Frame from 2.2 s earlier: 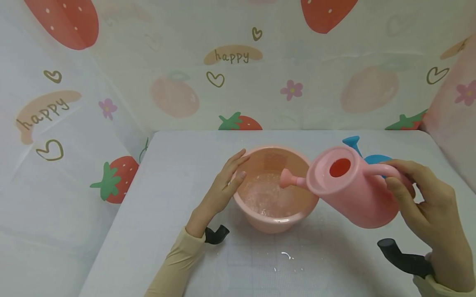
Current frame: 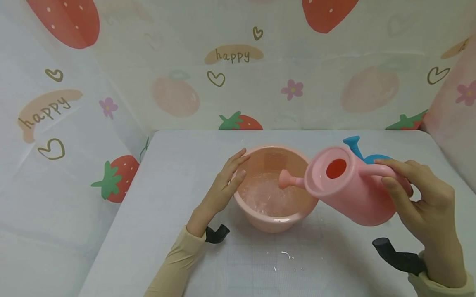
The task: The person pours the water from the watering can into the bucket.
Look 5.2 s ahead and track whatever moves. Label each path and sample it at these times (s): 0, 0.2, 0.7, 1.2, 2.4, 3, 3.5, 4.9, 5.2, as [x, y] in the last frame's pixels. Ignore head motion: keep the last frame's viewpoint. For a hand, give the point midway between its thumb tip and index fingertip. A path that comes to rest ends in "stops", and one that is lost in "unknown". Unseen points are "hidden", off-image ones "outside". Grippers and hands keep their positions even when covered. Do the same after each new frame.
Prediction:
right hand: [368, 170] [368, 170] [369, 169] [372, 169] [373, 167] [372, 167] [374, 167] [378, 167] [378, 167]

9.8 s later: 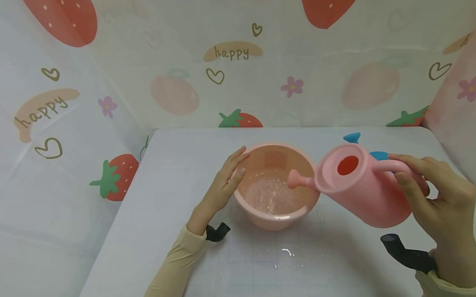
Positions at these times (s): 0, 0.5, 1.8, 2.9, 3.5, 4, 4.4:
right hand: [381, 164] [381, 164] [379, 163] [380, 164] [374, 160] [367, 155] [360, 152]

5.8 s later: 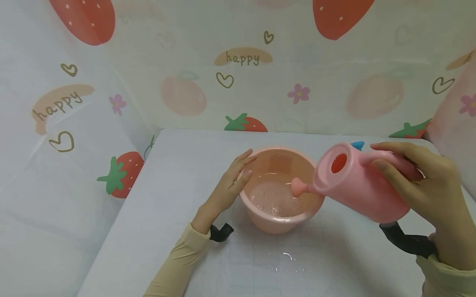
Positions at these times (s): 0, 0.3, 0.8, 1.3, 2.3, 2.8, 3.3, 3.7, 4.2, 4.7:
pink watering can: [361, 183] [362, 183] [362, 185] [363, 187] [366, 191] [367, 192] [368, 191] [371, 194] [372, 196] [367, 187]
right hand: [361, 156] [360, 158] [359, 162] [359, 167] [375, 170] [382, 174] [387, 176] [390, 177] [390, 181] [388, 175]

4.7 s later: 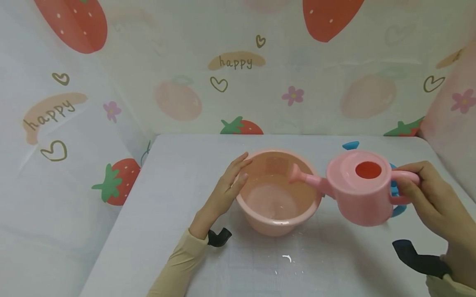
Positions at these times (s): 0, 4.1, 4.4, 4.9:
pink watering can: [361, 187] [426, 156] [419, 161] [411, 162]
right hand: [382, 174] [437, 160] [426, 164] [419, 168]

